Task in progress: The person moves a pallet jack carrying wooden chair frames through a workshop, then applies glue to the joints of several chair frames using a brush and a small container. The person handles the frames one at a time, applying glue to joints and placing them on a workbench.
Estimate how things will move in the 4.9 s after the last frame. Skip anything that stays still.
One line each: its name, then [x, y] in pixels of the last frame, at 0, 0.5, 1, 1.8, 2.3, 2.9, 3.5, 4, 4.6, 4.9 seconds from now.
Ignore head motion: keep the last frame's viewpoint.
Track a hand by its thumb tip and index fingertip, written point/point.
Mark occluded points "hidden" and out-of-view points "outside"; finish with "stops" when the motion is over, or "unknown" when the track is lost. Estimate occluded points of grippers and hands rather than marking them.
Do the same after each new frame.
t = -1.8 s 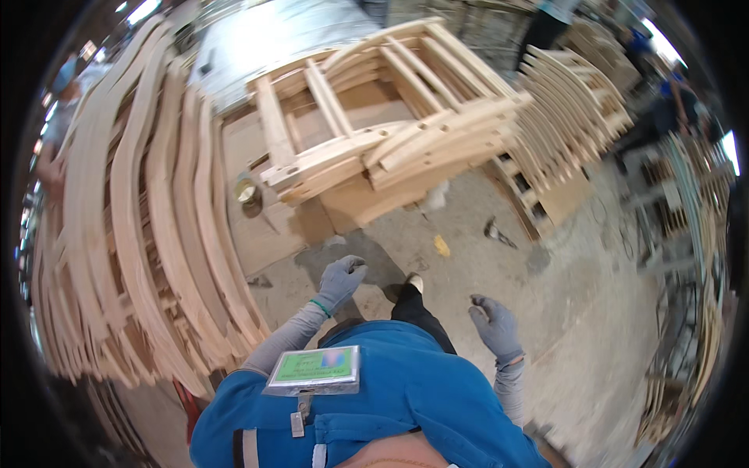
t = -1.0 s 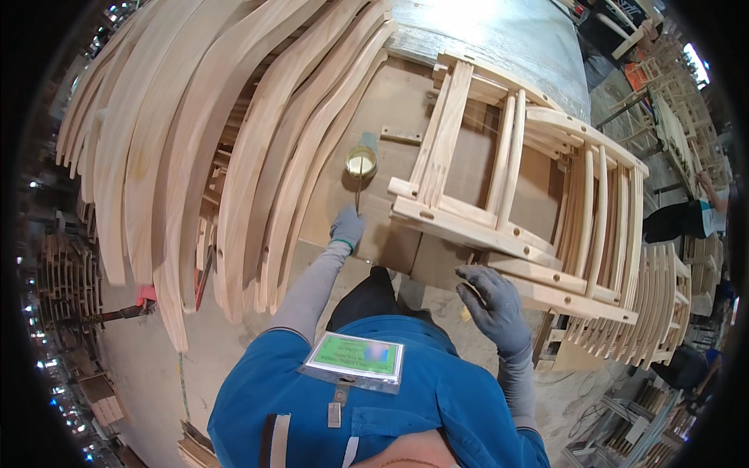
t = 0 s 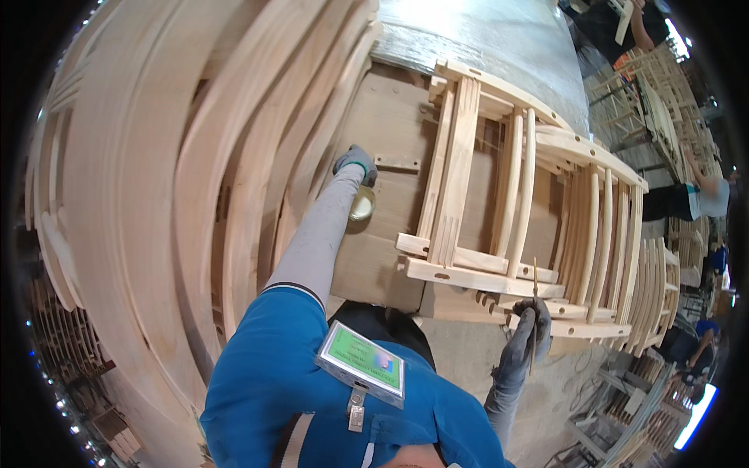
small round glue cup: [360, 208] [360, 208] [355, 209] outside outside outside [86, 418] [73, 391] hidden hidden
thin wooden glue brush: [535, 314] [524, 365] [524, 376] outside outside outside hidden [74, 398] [56, 358] hidden
flat gray metal scraper: hidden hidden hidden [319, 435] outside [115, 437] [72, 355] [65, 322] [52, 314] [44, 322]
left hand: [372, 182]/[349, 154] [368, 183]/[355, 172] [352, 174]/[352, 170] [323, 461]/[372, 459] outside [124, 445]/[123, 440] [78, 373]/[78, 372] [68, 343]/[74, 347] [53, 331]/[56, 338] [45, 330]/[46, 330]
right hand: [531, 316]/[530, 303] [517, 341]/[517, 334] [517, 355]/[521, 341] outside outside outside [98, 421]/[93, 418] unknown

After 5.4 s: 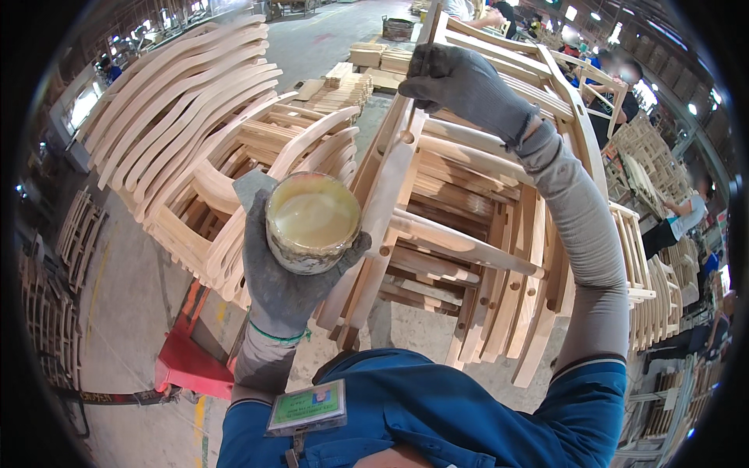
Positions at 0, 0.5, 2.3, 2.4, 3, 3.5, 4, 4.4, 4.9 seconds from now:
small round glue cup: [312, 221] [336, 207] [494, 212] [492, 211] [504, 207] [497, 210] [491, 204] [471, 194] [471, 198]
thin wooden glue brush: [421, 73] [428, 68] [636, 169] [636, 171] [637, 189] [591, 218] [560, 200] [598, 84] [588, 74]
flat gray metal scraper: [254, 190] [274, 168] [468, 154] [467, 153] [479, 151] [465, 153] [457, 149] [434, 142] [437, 146]
left hand: [261, 203]/[308, 183] [279, 182]/[335, 166] [467, 166]/[505, 179] [467, 166]/[504, 179] [484, 164]/[515, 178] [477, 170]/[508, 182] [467, 162]/[503, 178] [439, 154]/[477, 169] [440, 159]/[475, 176]
right hand: [402, 89]/[415, 89] [409, 83]/[418, 81] [625, 164]/[626, 170] [624, 165]/[627, 172] [639, 179]/[639, 180] [574, 225]/[574, 210] [577, 195]/[563, 188] [612, 74]/[609, 78] [577, 64]/[584, 66]

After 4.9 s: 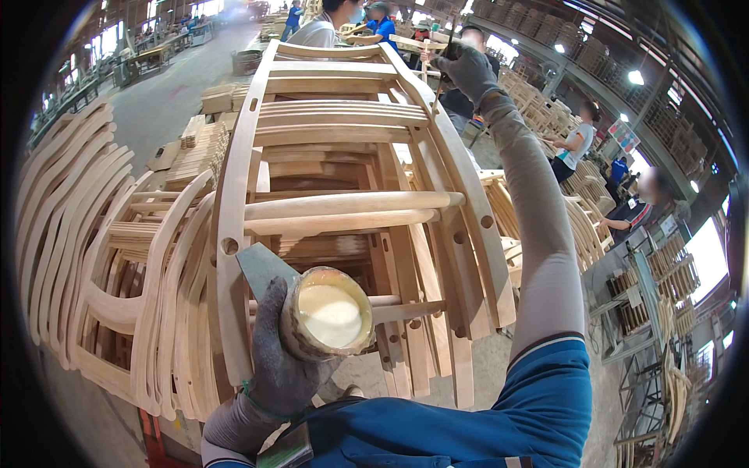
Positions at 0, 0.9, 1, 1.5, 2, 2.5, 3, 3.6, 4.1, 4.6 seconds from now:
small round glue cup: [328, 314] [326, 317] [323, 312] [326, 315] [319, 322] [342, 333] [343, 330] [339, 334] [329, 308] [466, 385]
thin wooden glue brush: [445, 64] [447, 69] [448, 72] [449, 280] [396, 244] [308, 65] [266, 65] [251, 63] [479, 203] [597, 320]
flat gray metal scraper: [264, 267] [262, 271] [256, 268] [255, 275] [244, 283] [278, 294] [283, 293] [280, 292] [270, 270] [463, 358]
left hand: [272, 286]/[324, 278] [271, 292]/[317, 281] [268, 290]/[314, 277] [272, 293]/[319, 275] [260, 295]/[318, 275] [293, 307]/[342, 296] [292, 303]/[344, 294] [290, 304]/[345, 294] [291, 277]/[348, 271] [448, 384]/[481, 354]
right hand: [428, 58]/[438, 56] [430, 77]/[437, 70] [435, 88]/[439, 80] [441, 301]/[427, 284] [429, 220]/[402, 218] [316, 41]/[315, 50] [255, 53]/[263, 59] [241, 64]/[250, 64] [303, 55]/[306, 53] [605, 328]/[604, 321]

